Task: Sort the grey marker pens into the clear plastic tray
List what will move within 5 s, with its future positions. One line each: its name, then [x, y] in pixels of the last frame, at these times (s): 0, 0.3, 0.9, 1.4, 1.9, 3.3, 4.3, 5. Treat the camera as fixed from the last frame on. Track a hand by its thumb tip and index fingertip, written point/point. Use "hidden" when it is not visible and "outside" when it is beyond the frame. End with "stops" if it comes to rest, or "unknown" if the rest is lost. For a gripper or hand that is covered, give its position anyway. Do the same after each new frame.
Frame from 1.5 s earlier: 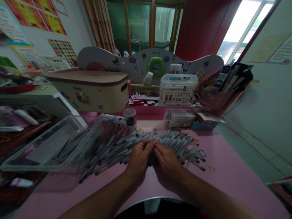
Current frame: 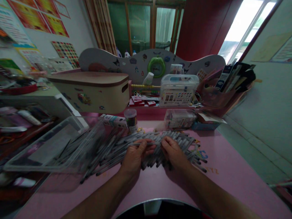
grey marker pen: [144, 144] [145, 144] [142, 142] [143, 143] [138, 140] [149, 156] [101, 117] hidden
left hand: [148, 141]/[150, 142] [152, 144]/[151, 143] [151, 144]/[148, 141] [151, 144]/[149, 142] [143, 138]/[142, 139] [149, 146]/[154, 145] [106, 126]/[107, 127] [80, 128]/[84, 124]
right hand: [160, 140]/[163, 147] [160, 140]/[164, 152] [158, 145]/[161, 144] [160, 140]/[160, 148] [165, 149]/[164, 144] [163, 148]/[159, 144] [168, 140]/[165, 133] [166, 144]/[160, 137]

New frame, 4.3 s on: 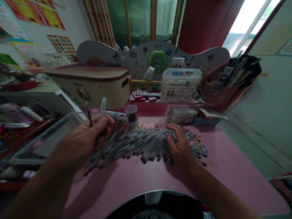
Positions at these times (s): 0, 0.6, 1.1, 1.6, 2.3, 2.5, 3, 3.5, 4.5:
left hand: [107, 122]/[108, 122] [82, 124]/[85, 120] [113, 156]/[120, 157] [132, 150]/[134, 151] [156, 136]/[154, 130] [159, 138]/[161, 136] [156, 139]/[158, 140] [154, 137]/[154, 137] [155, 135]/[152, 134]
right hand: [169, 135]/[166, 128] [167, 139]/[161, 132] [165, 141]/[158, 135] [161, 144]/[155, 137] unknown

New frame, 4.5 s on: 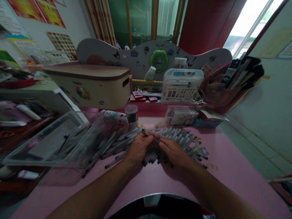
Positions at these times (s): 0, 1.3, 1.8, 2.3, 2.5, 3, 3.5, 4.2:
grey marker pen: [150, 136] [147, 137] [143, 155] [146, 140] [147, 139] [146, 138] [147, 138] [144, 136]
left hand: [155, 136]/[153, 135] [150, 133]/[148, 134] [155, 143]/[154, 139] [155, 141]/[156, 137] [153, 137]/[155, 137] [152, 136]/[153, 137] [151, 135]/[152, 136] [149, 134]/[150, 136]
right hand: [157, 143]/[152, 146] [156, 145]/[149, 146] [161, 140]/[158, 141] unknown

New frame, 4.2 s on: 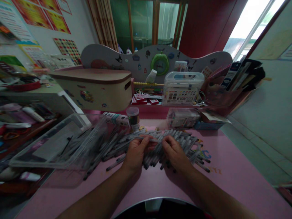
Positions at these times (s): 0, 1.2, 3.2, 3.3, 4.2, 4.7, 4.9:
grey marker pen: [145, 139] [148, 152] hidden hidden hidden hidden hidden
right hand: [162, 140]/[163, 146] [165, 150]/[162, 142] [167, 143]/[162, 137] [167, 143]/[162, 137] [164, 145]/[160, 137] [162, 143]/[160, 148] [159, 146]/[158, 150]

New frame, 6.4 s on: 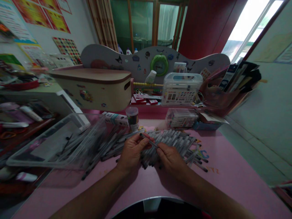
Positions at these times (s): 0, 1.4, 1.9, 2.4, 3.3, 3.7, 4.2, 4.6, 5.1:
grey marker pen: [151, 142] [149, 144] [149, 143] [149, 142] [143, 148] [140, 159] [145, 140] stops
left hand: [150, 138]/[149, 138] [152, 141]/[153, 144] [152, 140]/[152, 143] [152, 139]/[151, 142] [145, 132]/[144, 133] [154, 147]/[153, 147] [153, 148]/[155, 139] [149, 138]/[150, 139] [150, 139]/[151, 140]
right hand: [156, 150]/[156, 156] [155, 152]/[149, 154] [156, 152]/[151, 157] [156, 150]/[152, 154] [162, 139]/[157, 143] [159, 140]/[162, 152] [162, 137]/[165, 146] [159, 144]/[161, 139] [161, 141]/[159, 146]

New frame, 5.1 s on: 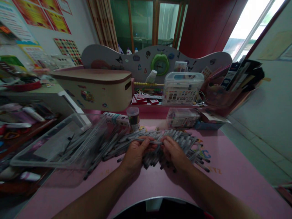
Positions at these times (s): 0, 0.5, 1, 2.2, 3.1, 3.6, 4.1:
grey marker pen: [145, 141] [145, 141] [142, 138] [146, 153] [153, 154] hidden hidden
left hand: [151, 139]/[152, 140] [151, 139]/[152, 140] [148, 136]/[149, 138] [146, 136]/[150, 143] [153, 145]/[156, 144] unknown

